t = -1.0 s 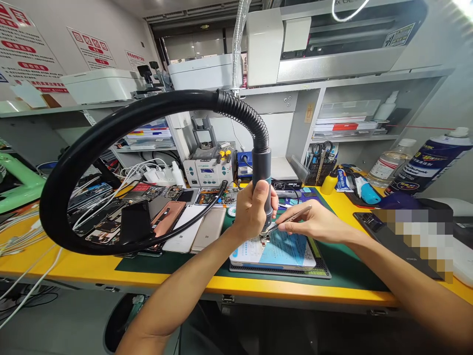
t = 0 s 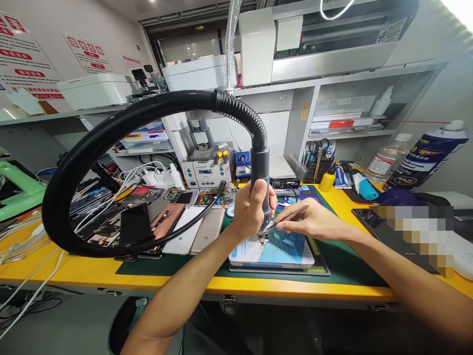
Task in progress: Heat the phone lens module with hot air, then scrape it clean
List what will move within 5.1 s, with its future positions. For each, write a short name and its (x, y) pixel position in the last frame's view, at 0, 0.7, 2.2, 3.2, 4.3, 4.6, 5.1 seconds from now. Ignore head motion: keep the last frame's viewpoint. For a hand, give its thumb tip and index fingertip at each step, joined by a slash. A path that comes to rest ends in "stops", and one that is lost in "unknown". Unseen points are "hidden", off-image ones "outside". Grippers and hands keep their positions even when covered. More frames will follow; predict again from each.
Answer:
hot air gun with black hose: (261, 178) (260, 179) (253, 177) (251, 176) stops
left hand: (269, 183)/(277, 196) (269, 182)/(276, 196) (257, 177)/(271, 193) (251, 175)/(266, 193) (243, 174)/(264, 192) stops

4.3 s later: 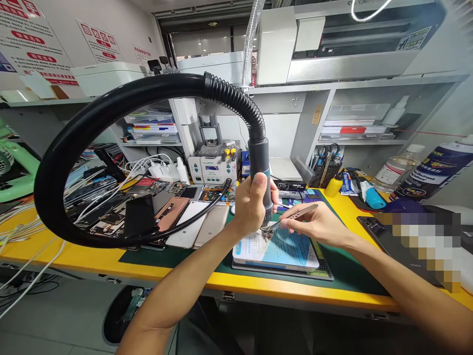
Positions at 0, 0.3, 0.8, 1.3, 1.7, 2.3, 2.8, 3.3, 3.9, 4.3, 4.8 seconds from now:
left hand: (259, 171)/(275, 192) (257, 172)/(274, 193) (257, 172)/(275, 192) (257, 173)/(276, 193) (261, 174)/(278, 193) (258, 173)/(275, 194) (254, 174)/(273, 196) (254, 173)/(272, 190) (257, 177)/(272, 192) (254, 176)/(272, 191) (253, 179)/(274, 197)

